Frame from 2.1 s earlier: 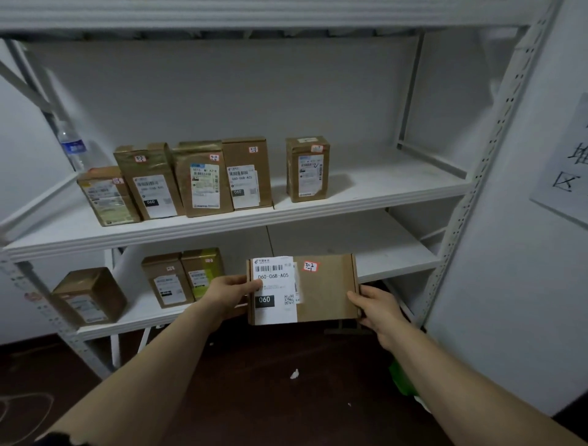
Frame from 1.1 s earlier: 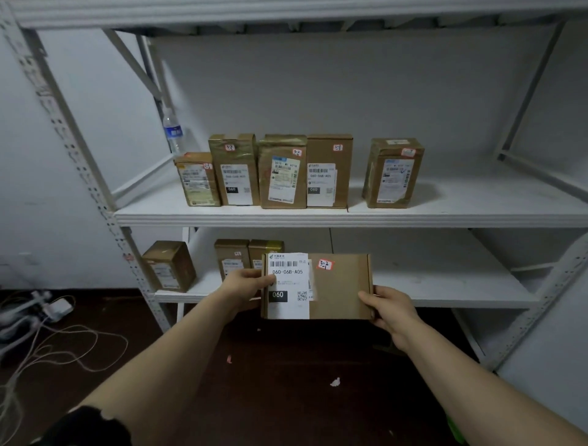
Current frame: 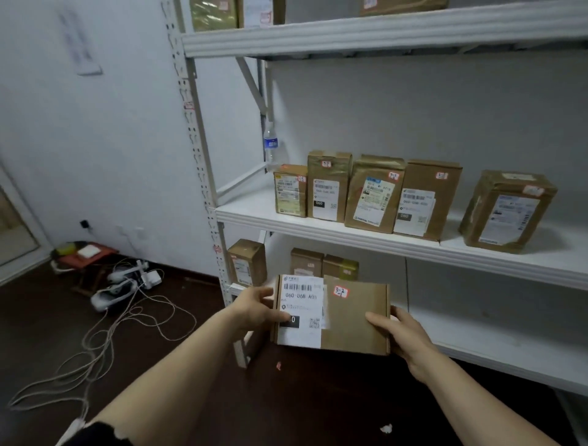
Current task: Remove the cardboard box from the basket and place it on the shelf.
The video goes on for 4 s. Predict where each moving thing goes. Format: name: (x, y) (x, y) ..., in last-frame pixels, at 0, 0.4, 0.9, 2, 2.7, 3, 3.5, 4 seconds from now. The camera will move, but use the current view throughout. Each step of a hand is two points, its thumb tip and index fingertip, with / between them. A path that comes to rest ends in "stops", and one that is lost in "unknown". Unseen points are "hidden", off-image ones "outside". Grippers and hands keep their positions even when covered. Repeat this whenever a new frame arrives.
flat brown cardboard box with 060 label: (331, 315) (263, 277) (205, 218) (236, 184) (234, 184) (229, 180) (218, 183) hidden
left hand: (288, 322)/(281, 297) (220, 296)/(225, 278) (178, 232)/(184, 219) (217, 203)/(225, 198) (215, 201)/(221, 196) (218, 201)/(226, 196) (250, 252)/(270, 242) unknown
right hand: (364, 315)/(373, 310) (297, 282)/(298, 262) (210, 220)/(220, 204) (242, 189)/(247, 173) (241, 185)/(245, 172) (239, 187)/(246, 161) (258, 264)/(278, 238) unknown

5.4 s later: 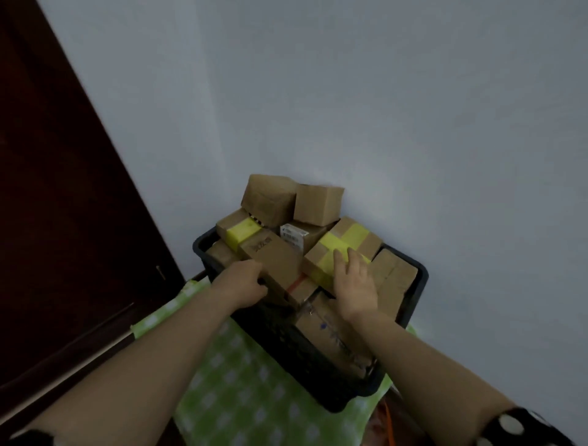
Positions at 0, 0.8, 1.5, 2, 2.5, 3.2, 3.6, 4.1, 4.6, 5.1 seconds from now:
cardboard box with crossed yellow tape and 010 label: (342, 252) (359, 261) outside hidden hidden hidden hidden hidden hidden hidden
left hand: (267, 285)/(267, 274) (258, 285)/(259, 289) unknown
right hand: (344, 289)/(340, 245) (401, 254)/(396, 243) outside unknown

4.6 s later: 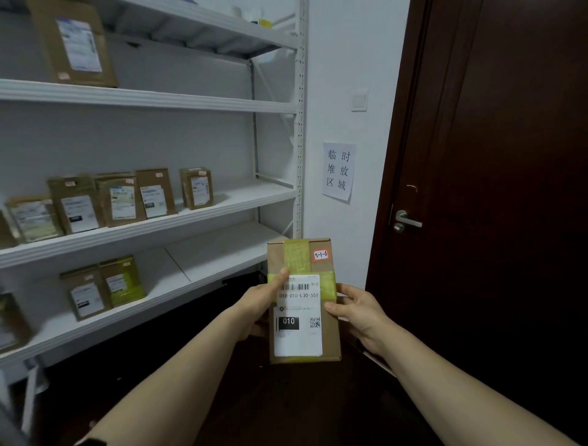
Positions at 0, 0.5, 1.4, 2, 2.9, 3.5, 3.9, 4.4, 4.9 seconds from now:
cardboard box with crossed yellow tape and 010 label: (303, 300) (261, 311) (228, 320) (225, 324) (185, 295) (204, 270) (170, 274) (50, 316) (6, 329)
left hand: (288, 268)/(290, 292) (239, 276)/(244, 304) (207, 288)/(204, 312) (202, 295)/(202, 318) (173, 277)/(171, 286) (194, 256)/(188, 267) (162, 259)/(154, 271) (31, 303)/(33, 311) outside
right hand: (323, 307)/(323, 287) (280, 314)/(278, 292) (247, 323)/(242, 305) (245, 328)/(240, 308) (201, 297)/(198, 287) (211, 267)/(211, 263) (171, 255)/(174, 254) (59, 288)/(60, 280) (23, 290)/(28, 290)

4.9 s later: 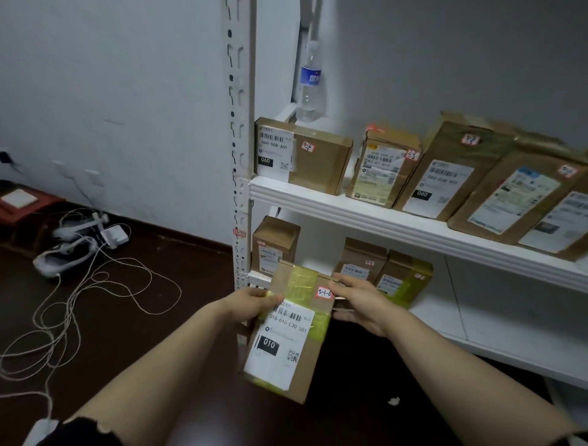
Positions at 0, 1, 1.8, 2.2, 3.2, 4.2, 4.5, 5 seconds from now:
left hand: (287, 295)/(277, 301) (508, 14)/(486, 9) unknown
right hand: (325, 283)/(326, 275) (570, 24)/outside unknown

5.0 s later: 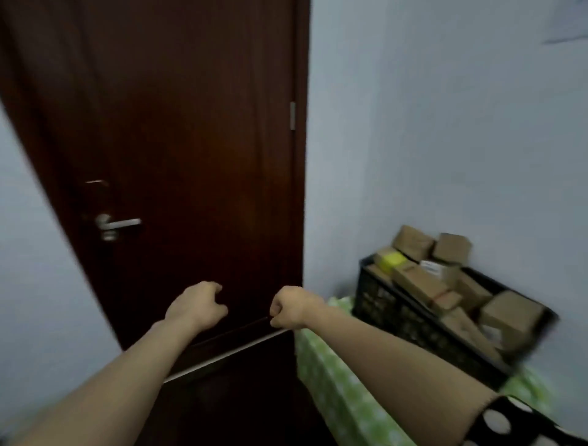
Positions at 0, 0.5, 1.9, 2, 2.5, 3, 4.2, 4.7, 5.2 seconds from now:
long narrow cardboard box with yellow tape band: (416, 279) (416, 279) (427, 264) (424, 263) (350, 261) (289, 301) (218, 324) (198, 343) (164, 369)
left hand: (226, 308)/(219, 281) (403, 304)/(400, 297) (399, 256)/(390, 270) (396, 253)/(394, 269) (332, 254)/(328, 262) (273, 293)/(261, 293) (66, 341)/(61, 348) (8, 378)/(13, 384) outside
right hand: (272, 320)/(278, 325) (467, 324)/(462, 324) (463, 267)/(453, 273) (466, 265)/(450, 272) (406, 252)/(379, 271) (297, 285)/(287, 264) (226, 301)/(199, 274) (201, 319)/(175, 296) (164, 341)/(133, 327)

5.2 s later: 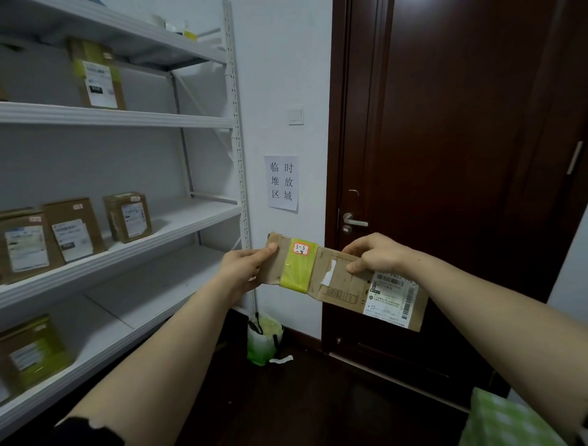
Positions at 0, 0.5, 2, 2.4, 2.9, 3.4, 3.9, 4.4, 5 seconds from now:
long narrow cardboard box with yellow tape band: (343, 281) (325, 276) (283, 272) (250, 279) (244, 267) (238, 253) (189, 269) (141, 295) (127, 312)
left hand: (275, 244)/(273, 253) (256, 242)/(255, 253) (231, 258)/(220, 253) (186, 246)/(188, 257) (195, 243)/(193, 254) (197, 241)/(192, 253) (143, 265)/(142, 278) (92, 319)/(82, 324) (100, 336)/(93, 317)
right hand: (348, 267)/(339, 256) (330, 262)/(321, 250) (287, 258)/(278, 250) (254, 264)/(247, 259) (247, 256)/(241, 254) (237, 245)/(229, 245) (187, 263)/(180, 263) (142, 296)/(135, 293) (129, 314)/(120, 310)

